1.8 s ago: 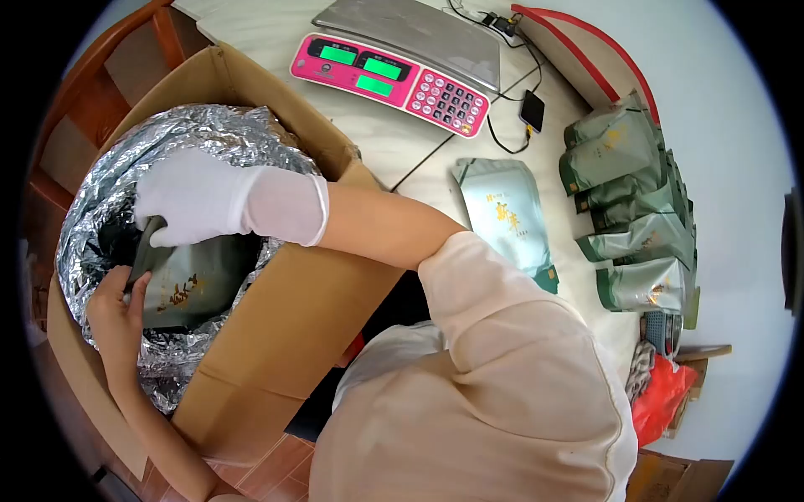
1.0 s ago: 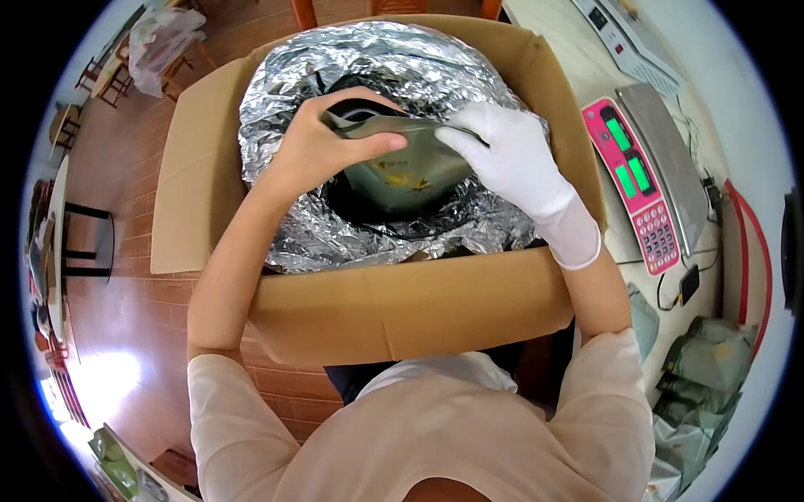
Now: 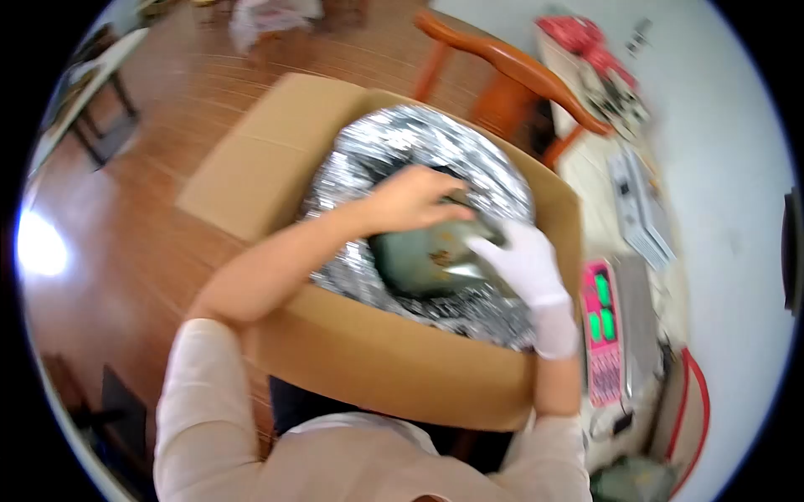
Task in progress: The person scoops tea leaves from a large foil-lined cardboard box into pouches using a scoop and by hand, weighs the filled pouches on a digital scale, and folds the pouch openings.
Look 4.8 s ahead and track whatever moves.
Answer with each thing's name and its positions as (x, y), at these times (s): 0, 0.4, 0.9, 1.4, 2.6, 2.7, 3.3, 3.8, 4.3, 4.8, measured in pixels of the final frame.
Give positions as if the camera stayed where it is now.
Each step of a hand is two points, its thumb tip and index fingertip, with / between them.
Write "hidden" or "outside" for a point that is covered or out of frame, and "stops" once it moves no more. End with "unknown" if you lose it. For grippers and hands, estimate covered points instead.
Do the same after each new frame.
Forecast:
green tea pouch with gold lettering: (433, 251) (453, 229) (464, 255) (457, 248) (452, 249) (452, 252) (457, 263) (447, 274) (439, 274) (457, 284)
left hand: (465, 220)/(457, 206) (472, 154)/(471, 146) (457, 211)/(445, 196) (466, 207)/(449, 203) (469, 217)/(464, 204) (471, 221)/(463, 212) (471, 228)/(465, 222) (456, 244)/(453, 238) (453, 250)/(448, 245) (453, 244)/(453, 238)
right hand: (473, 240)/(486, 224) (542, 203)/(535, 203) (504, 228)/(509, 230) (480, 239)/(488, 226) (491, 233)/(498, 213) (486, 232)/(490, 228) (482, 241)/(491, 241) (461, 258)/(472, 258) (462, 263)/(473, 263) (475, 260)/(480, 261)

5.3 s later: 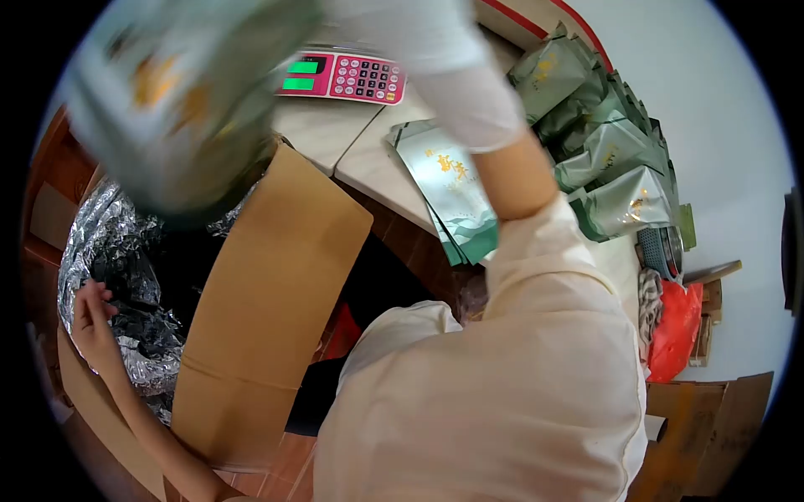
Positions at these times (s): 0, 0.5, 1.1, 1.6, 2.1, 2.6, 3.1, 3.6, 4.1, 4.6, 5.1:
green tea pouch with gold lettering: (182, 94) (549, 95) stops
green tea pouch with gold lettering: (450, 178) (450, 178) (450, 178) (452, 187) (139, 207) (57, 265) (78, 211) stops
left hand: (90, 289)/(98, 284) (133, 282)/(140, 294) (140, 283)/(146, 296) (137, 284)/(144, 296) (54, 370)/(45, 272) unknown
right hand: outside (601, 71)/(602, 71) (543, 96)/(553, 78) (443, 142)/(451, 145) (110, 136)/(93, 142) unknown

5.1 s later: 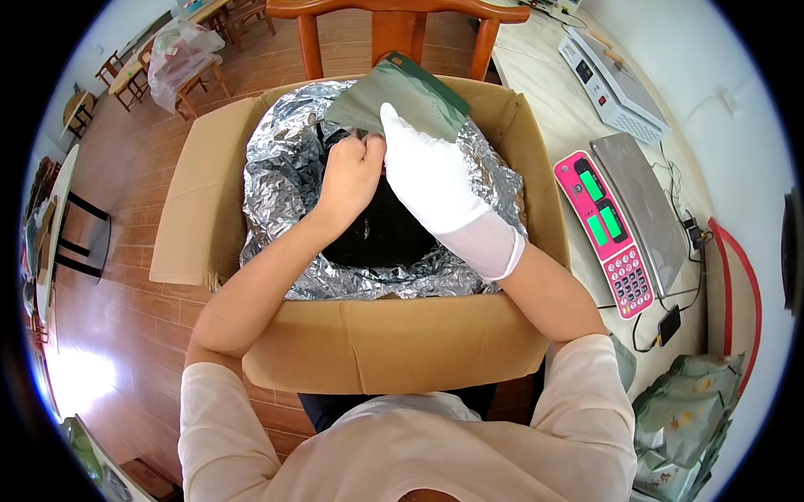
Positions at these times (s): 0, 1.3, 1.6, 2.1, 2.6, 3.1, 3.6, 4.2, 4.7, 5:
green tea pouch with gold lettering: (402, 100) (365, 78) (352, 81) (401, 113) (519, 148) (558, 131) (568, 116) (499, 135) (176, 157) (163, 165)
large silver foil liner bag of tea leaves: (379, 201) (379, 201) (379, 201) (379, 201) (379, 201) (379, 201) (379, 201) (379, 201) (379, 201) (359, 200)
left hand: (376, 135)/(373, 156) (296, 87)/(290, 73) (279, 82)/(276, 71) (410, 174)/(423, 152) (535, 299)/(555, 291) (536, 265)/(569, 235) (503, 211)/(540, 150) (466, 261)/(532, 235) (118, 184)/(107, 146) (144, 171)/(127, 150)
right hand: (394, 149)/(397, 112) (399, 120)/(415, 54) (355, 188)/(318, 153) unknown

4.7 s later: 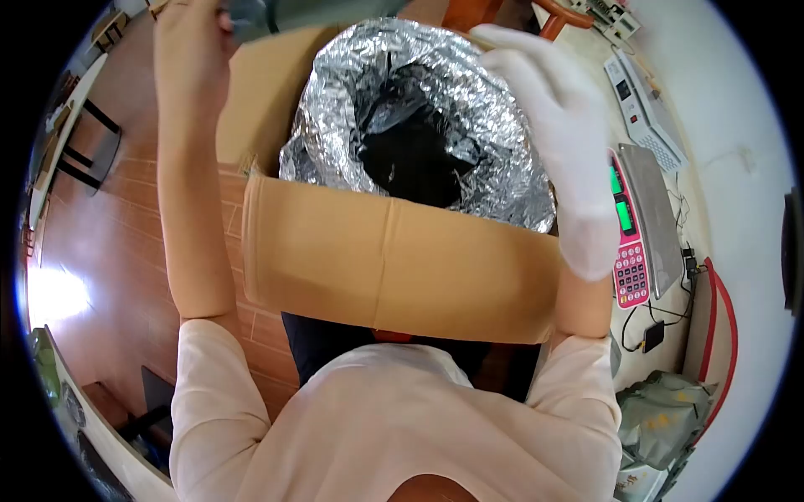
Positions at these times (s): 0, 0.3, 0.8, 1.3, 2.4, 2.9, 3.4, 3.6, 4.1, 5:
green tea pouch with gold lettering: (295, 13) (254, 31) (235, 25) (209, 18) (392, 111) (390, 112) (398, 112) (399, 108) (389, 131) (388, 148)
large silver foil liner bag of tea leaves: (415, 132) (409, 133) (471, 122) (407, 125) (406, 176) (410, 169) (398, 149) stops
left hand: (219, 17)/outside (234, 28)/(228, 2) (196, 30)/(177, 29) (133, 38)/(125, 5) (383, 92)/(386, 101) (382, 100)/(378, 113) (387, 95)/(392, 95) (387, 94)/(391, 92) (383, 126)/(380, 140) (391, 131)/(387, 139)
right hand: (501, 65)/(486, 42) (338, 179)/(368, 147) (467, 72)/(472, 76) (340, 183)/(342, 150) (435, 185)/(442, 185) (446, 185)/(444, 165) (411, 181)/(412, 153) (409, 195)/(403, 162) (413, 164)/(415, 154) (427, 100)/(418, 108)

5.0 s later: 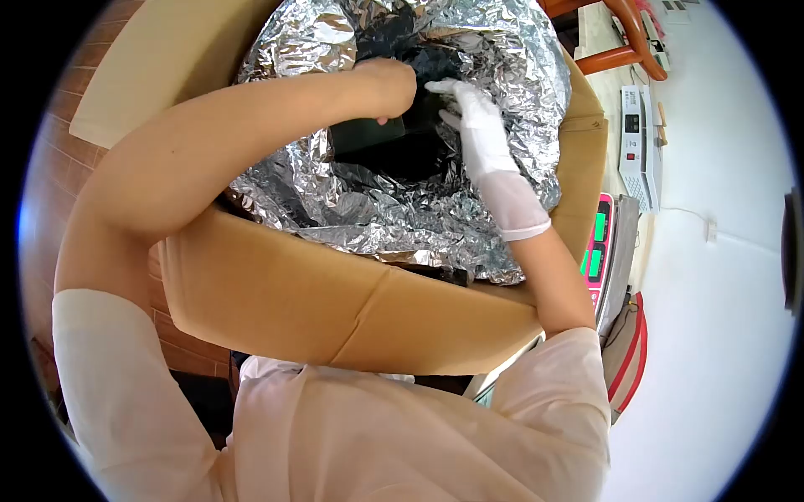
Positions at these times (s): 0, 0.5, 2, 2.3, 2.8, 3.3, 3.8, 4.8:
green tea pouch with gold lettering: (377, 123) (393, 82) (369, 124) (370, 122) (393, 76) (395, 70) (387, 89) (404, 91)
left hand: (389, 102)/(379, 110) (377, 51)/(371, 51) (387, 98)/(377, 112) (395, 89)/(385, 105) (378, 58)/(372, 54) (393, 36)/(382, 36) (383, 62)/(374, 59) (396, 62)/(386, 64)
right hand: (461, 83)/(440, 86) (360, 184)/(351, 126) (451, 86)/(456, 82) (448, 75)/(434, 67) (402, 96)/(415, 102) (420, 64)/(429, 74) (392, 151)/(417, 132) (375, 173)/(376, 137)

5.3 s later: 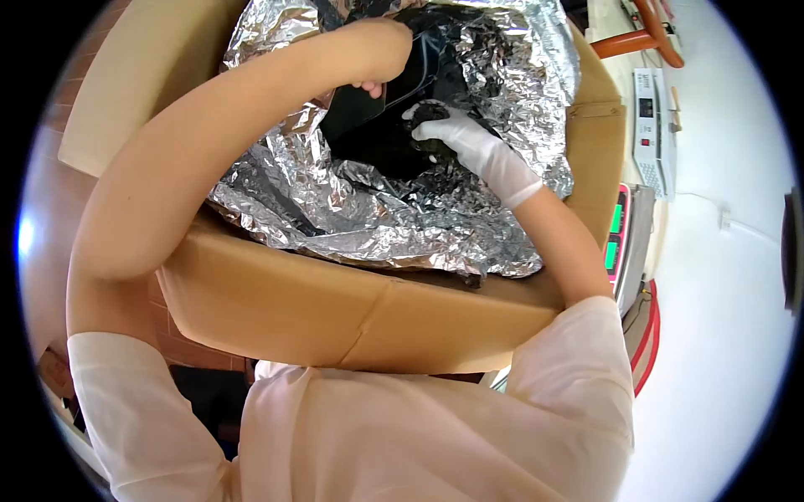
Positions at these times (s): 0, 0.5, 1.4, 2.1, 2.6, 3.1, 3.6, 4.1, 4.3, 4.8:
green tea pouch with gold lettering: (379, 90) (375, 117) (377, 79) (400, 68) (383, 81) (376, 111) (382, 86) (389, 76) (403, 79) (409, 76)
left hand: (379, 67)/(371, 86) (396, 95)/(390, 114) (368, 44)/(362, 47) (385, 33)/(378, 35) (372, 55)/(373, 53) (391, 77)/(380, 89) (390, 53)/(383, 60) (393, 45)/(386, 43) (404, 43)/(392, 46) (407, 40)/(391, 39)
right hand: (415, 136)/(407, 119) (455, 70)/(456, 60) (381, 158)/(384, 115) (367, 170)/(354, 128) (396, 140)/(387, 123) (451, 60)/(455, 52) (468, 77)/(458, 83) (406, 171)/(404, 127) (388, 175)/(401, 130) (359, 165)/(366, 110)

